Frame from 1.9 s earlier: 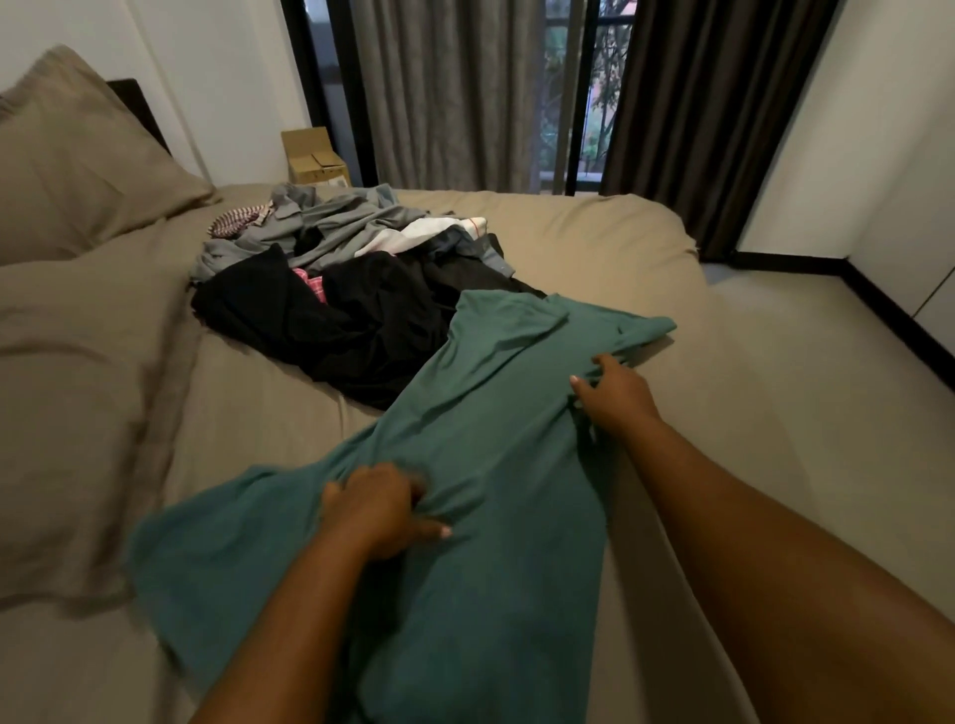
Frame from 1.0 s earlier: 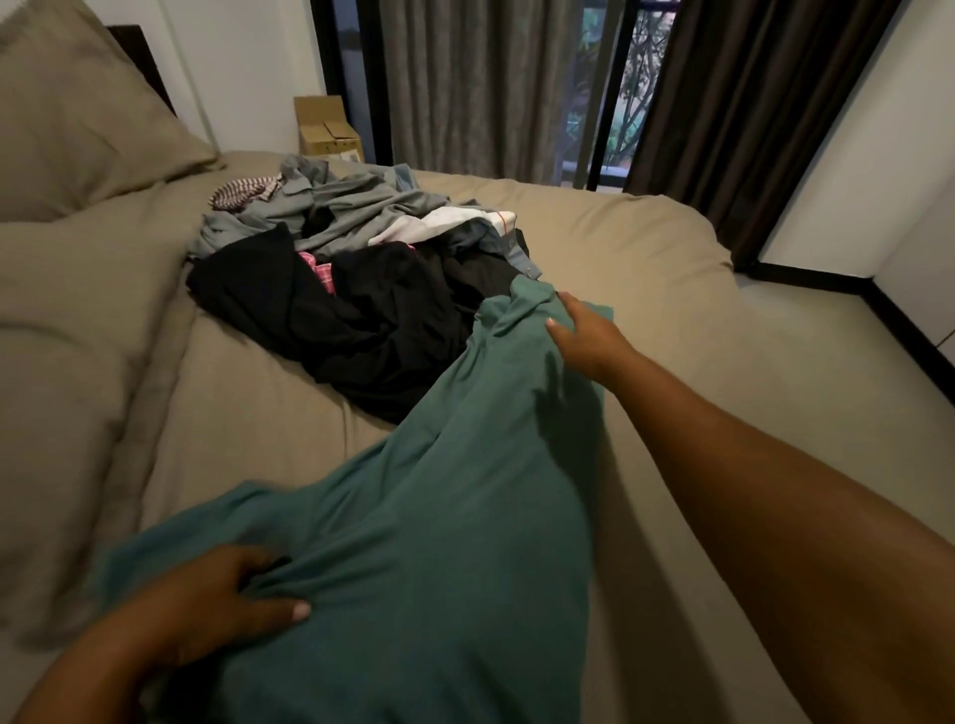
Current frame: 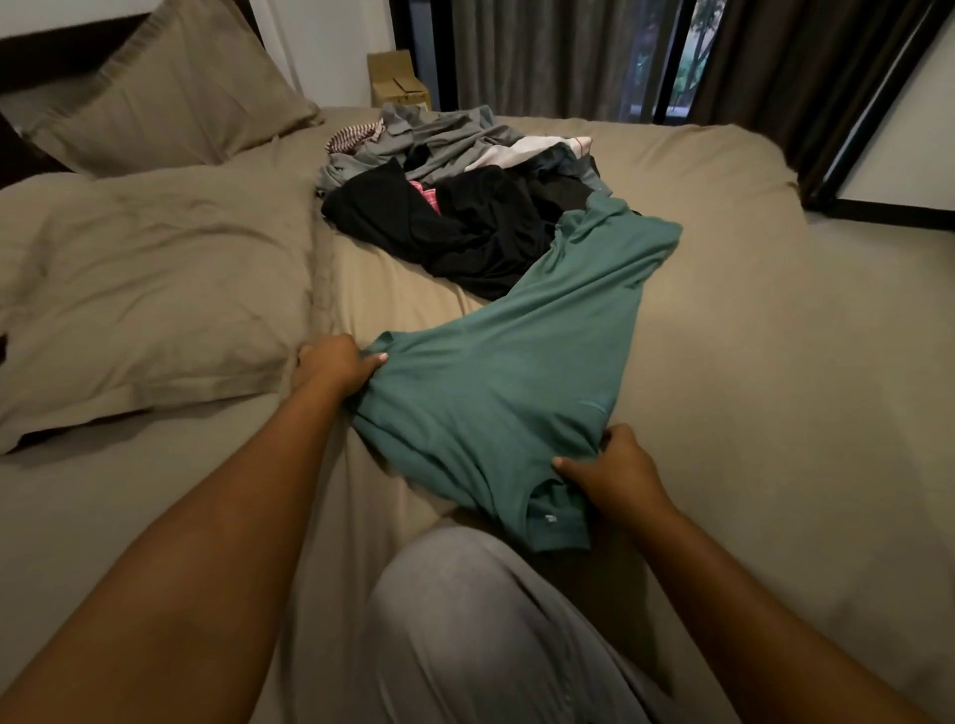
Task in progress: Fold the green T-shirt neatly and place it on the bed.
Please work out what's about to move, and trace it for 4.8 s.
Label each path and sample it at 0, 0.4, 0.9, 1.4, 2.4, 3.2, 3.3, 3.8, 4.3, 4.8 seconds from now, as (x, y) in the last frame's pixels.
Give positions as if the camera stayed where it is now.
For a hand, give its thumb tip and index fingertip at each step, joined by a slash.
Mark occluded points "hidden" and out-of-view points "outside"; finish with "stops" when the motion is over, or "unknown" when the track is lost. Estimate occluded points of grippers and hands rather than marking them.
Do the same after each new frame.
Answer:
green T-shirt: (510, 381) (516, 384) (517, 388) (543, 393) (592, 401) (586, 362) (579, 364) (575, 351) (607, 365) (611, 390)
left hand: (382, 352)/(347, 362) (377, 354)/(351, 354) (376, 367)/(353, 369) (423, 386)/(398, 383) (571, 304)/(553, 302) (552, 222)/(539, 226) (539, 223)/(531, 228) (563, 217)/(559, 217) (606, 222)/(605, 215) (627, 305)/(624, 280)
right hand: (552, 462)/(595, 442) (548, 467)/(585, 462) (596, 497)/(609, 517) (663, 472)/(656, 484) (653, 304)/(660, 323) (649, 255)/(651, 270) (650, 250)/(651, 271) (666, 246)/(663, 249) (715, 247)/(709, 251) (644, 316)/(667, 297)

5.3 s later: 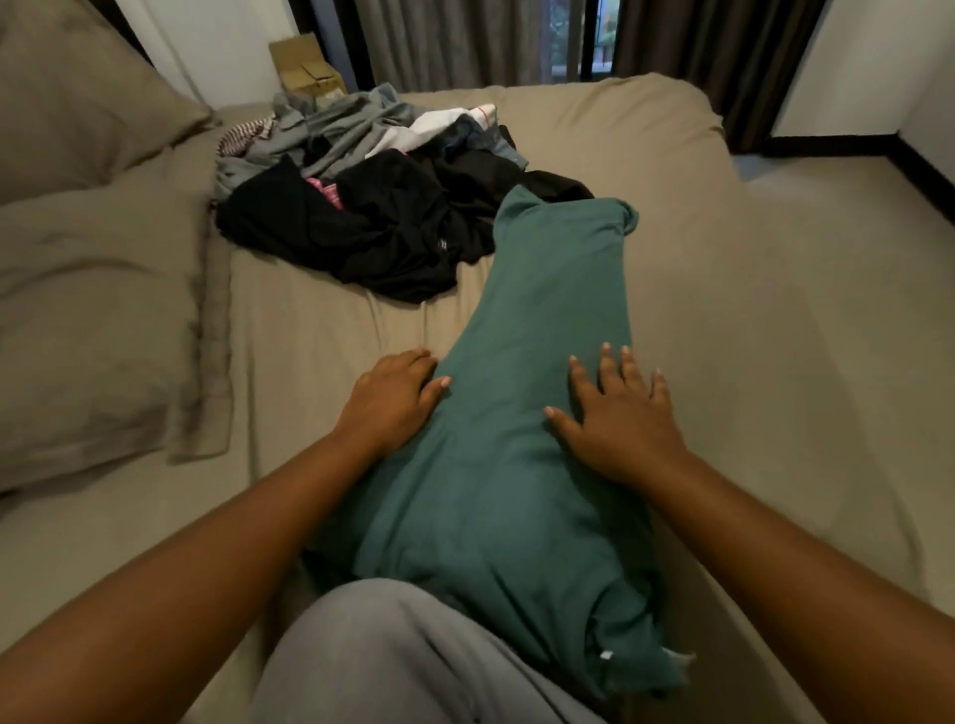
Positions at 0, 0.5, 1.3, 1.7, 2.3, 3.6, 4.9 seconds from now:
green T-shirt: (515, 440) (502, 444) (514, 420) (529, 422) (525, 428) (566, 437) (578, 285)
left hand: (446, 382)/(428, 378) (364, 429)/(337, 443) (362, 469)/(324, 479) (410, 431)/(411, 436) (372, 509)/(350, 478) (549, 589)/(562, 483) (641, 243)/(520, 189)
right hand: (543, 414)/(570, 363) (548, 460)/(563, 400) (423, 556)/(444, 452) (430, 508)/(460, 423) (469, 555)/(473, 450) (628, 518)/(587, 491) (607, 51)/(574, 89)

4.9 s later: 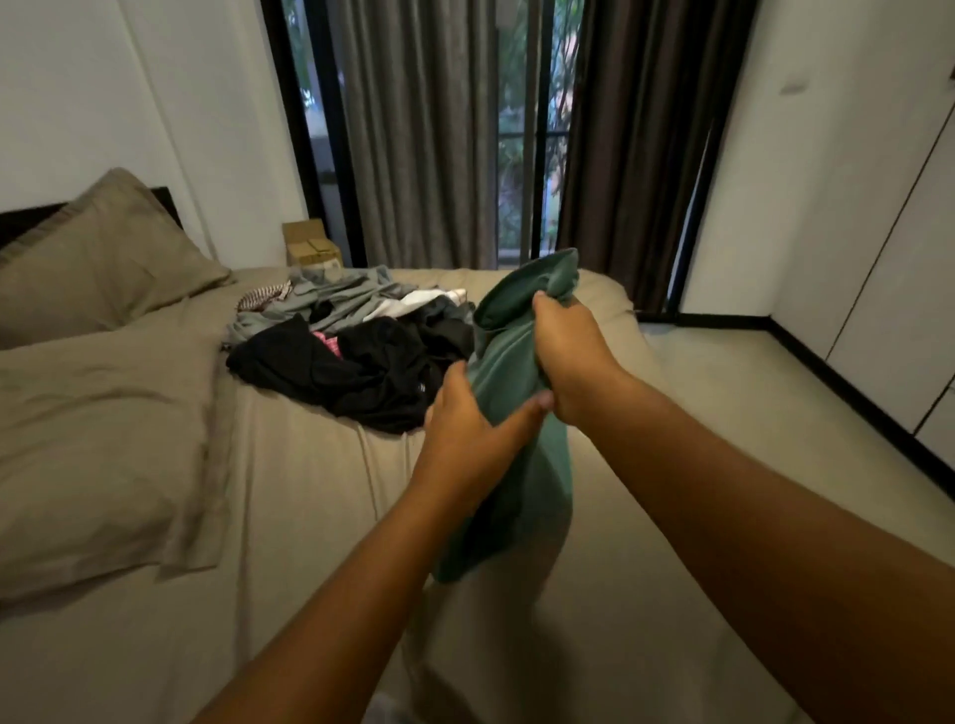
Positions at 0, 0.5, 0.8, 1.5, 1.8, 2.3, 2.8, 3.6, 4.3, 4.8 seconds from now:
green T-shirt: (522, 418) (541, 328) (530, 248) (552, 257) (573, 273) (578, 114) (604, 232) (591, 50) (556, 488) (568, 491)
left hand: (552, 396)/(486, 360) (397, 327)/(399, 325) (347, 178)/(354, 195) (363, 127)/(372, 101) (488, 191)/(464, 164) outside (425, 21)/(444, 46) outside (408, 581)/(429, 576) (521, 556)/(516, 505)
right hand: (533, 295)/(517, 309) (667, 171)/(645, 176) (723, 104)/(707, 110) (742, 84)/(725, 79) (687, 144)/(691, 120) outside (801, 64)/(752, 64) outside (618, 592)/(582, 562) (635, 537)/(658, 532)

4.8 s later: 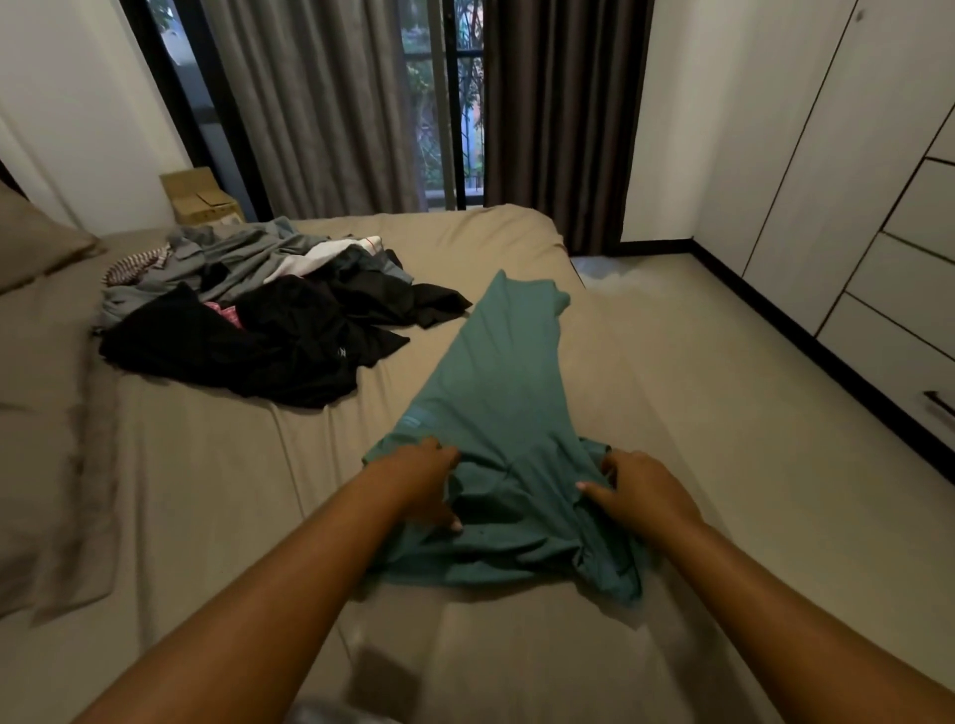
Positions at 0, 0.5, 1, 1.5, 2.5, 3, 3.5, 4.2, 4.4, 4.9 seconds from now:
green T-shirt: (504, 448) (502, 453) (494, 450) (484, 457) (483, 446) (449, 438) (460, 425) (462, 443) (459, 467) (485, 431)
left hand: (460, 524)/(453, 470) (438, 552)/(431, 522) (406, 521)/(388, 511) (344, 524)/(339, 519) (544, 604)/(526, 493) (508, 499)/(500, 469) (453, 513)/(439, 528) (369, 485)/(428, 474) (361, 527)/(406, 521) (436, 428)/(445, 465)
right hand: (575, 483)/(597, 473) (627, 455)/(631, 474) (567, 496)/(584, 502) (590, 508)/(604, 505) (571, 491)/(611, 476) (493, 343)/(470, 361) (439, 510)/(443, 457) (516, 535)/(474, 500) (511, 556)/(476, 545) (525, 438)/(517, 453)

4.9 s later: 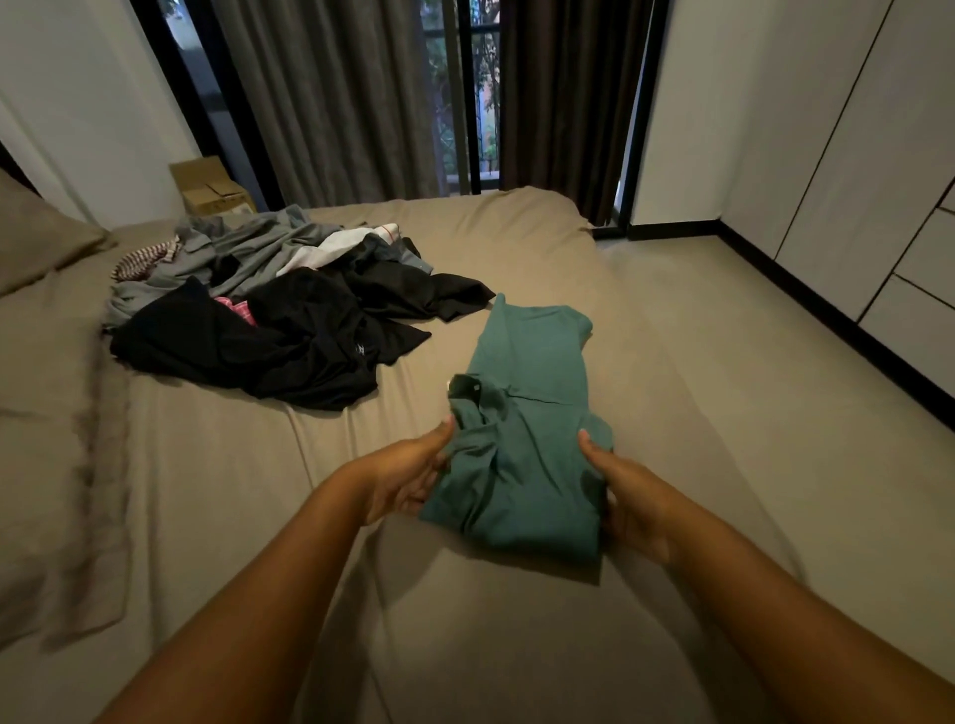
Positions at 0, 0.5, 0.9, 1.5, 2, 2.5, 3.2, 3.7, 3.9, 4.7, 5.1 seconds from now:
green T-shirt: (522, 440) (528, 454) (531, 450) (527, 446) (525, 452) (529, 449) (530, 392) (534, 470) (526, 469) (543, 480) (547, 477)
left hand: (469, 437)/(478, 477) (454, 471)/(454, 497) (426, 458)/(412, 464) (483, 434)/(475, 403) (494, 419)/(444, 430) (502, 402)/(470, 408) (462, 311)/(471, 295) (497, 439)/(470, 434) (488, 438)/(446, 393) (510, 463)/(473, 468) (505, 463)/(502, 456)
right hand: (568, 449)/(557, 464) (573, 487)/(583, 526) (597, 458)/(623, 457) (561, 436)/(573, 405) (567, 434)/(603, 448) (555, 423)/(585, 434) (606, 317)/(607, 320) (572, 429)/(607, 421) (561, 437)/(602, 397) (572, 453)/(596, 461) (584, 439)/(576, 446)

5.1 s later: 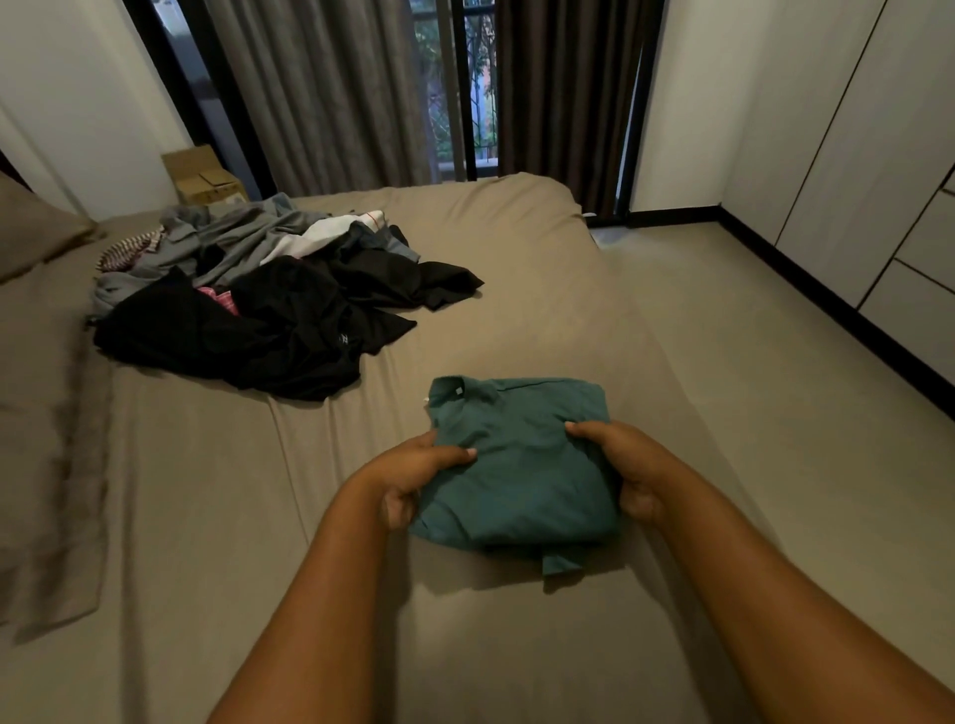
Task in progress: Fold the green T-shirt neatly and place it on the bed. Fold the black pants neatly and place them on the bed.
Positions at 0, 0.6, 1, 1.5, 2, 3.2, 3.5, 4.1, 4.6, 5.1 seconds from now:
green T-shirt: (519, 466) (541, 360) (542, 265) (531, 237) (533, 231) (515, 237) (515, 237) (515, 237) hidden hidden
black pants: (257, 333) (257, 333) (257, 333) (257, 333) (257, 333) (278, 338) (280, 342) (402, 373) (513, 297) (523, 258)
left hand: (481, 452)/(480, 445) (490, 366)/(498, 344) (505, 278)/(504, 243) (496, 245)/(483, 248) (507, 254)/(481, 254) (322, 386)/(302, 386) (299, 367)/(286, 372) (386, 327)/(386, 360) (412, 265)/(359, 171) outside
right hand: (562, 427)/(555, 434) (598, 355)/(574, 344) (579, 264)/(569, 239) (559, 238)/(570, 235) (555, 256)/(585, 246) (322, 379)/(327, 362) (318, 366)/(323, 365) (502, 313)/(497, 306) (717, 82)/(703, 39) (724, 66)/(751, 39)

